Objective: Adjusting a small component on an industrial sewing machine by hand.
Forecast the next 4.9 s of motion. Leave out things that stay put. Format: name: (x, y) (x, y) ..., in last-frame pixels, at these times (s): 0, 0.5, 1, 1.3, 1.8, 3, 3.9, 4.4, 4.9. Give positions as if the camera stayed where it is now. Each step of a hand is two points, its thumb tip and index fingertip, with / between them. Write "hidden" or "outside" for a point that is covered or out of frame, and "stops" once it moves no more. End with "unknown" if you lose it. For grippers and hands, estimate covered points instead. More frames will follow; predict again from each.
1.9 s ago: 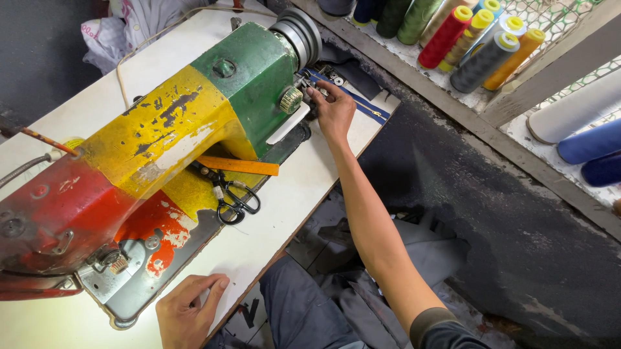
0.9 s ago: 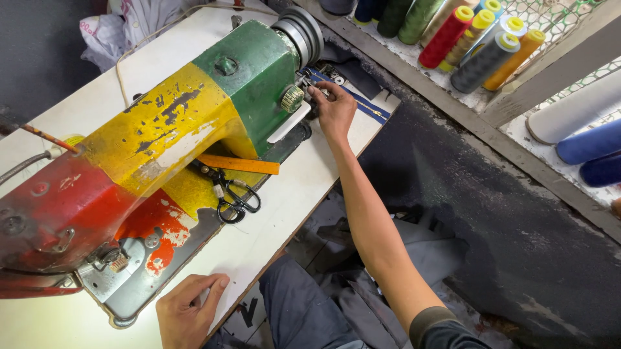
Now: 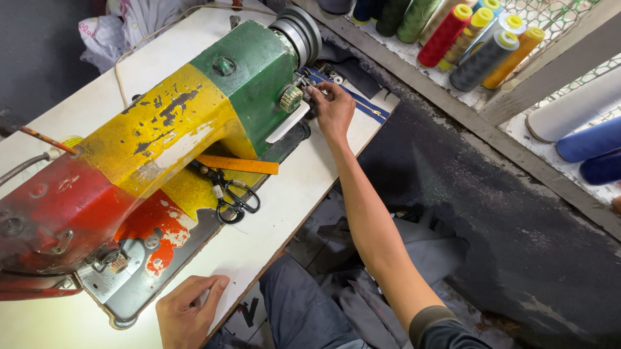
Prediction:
left hand: (224, 278)/(225, 279) (225, 279)/(225, 277) (222, 278)/(204, 258) (226, 278)/(224, 279) stops

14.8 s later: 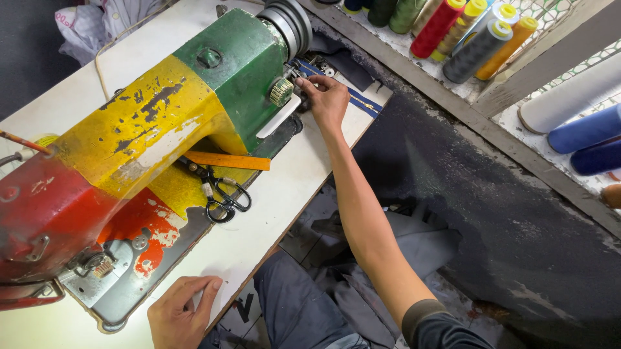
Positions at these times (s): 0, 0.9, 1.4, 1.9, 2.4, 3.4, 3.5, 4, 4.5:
left hand: (217, 280)/(217, 279) (219, 282)/(218, 280) (219, 281)/(219, 279) (218, 280)/(219, 278) (219, 281)/(218, 281) (218, 280)/(218, 274) (223, 281)/(221, 278) (248, 285)/(243, 278) (290, 277)/(297, 261)
right hand: (296, 78)/(306, 81) (296, 78)/(306, 83) (297, 78)/(307, 84) (296, 78)/(306, 84) (296, 78)/(306, 85) (307, 46)/(300, 66) (311, 34)/(311, 53) (288, 60)/(304, 76) (328, 7)/(318, 27)

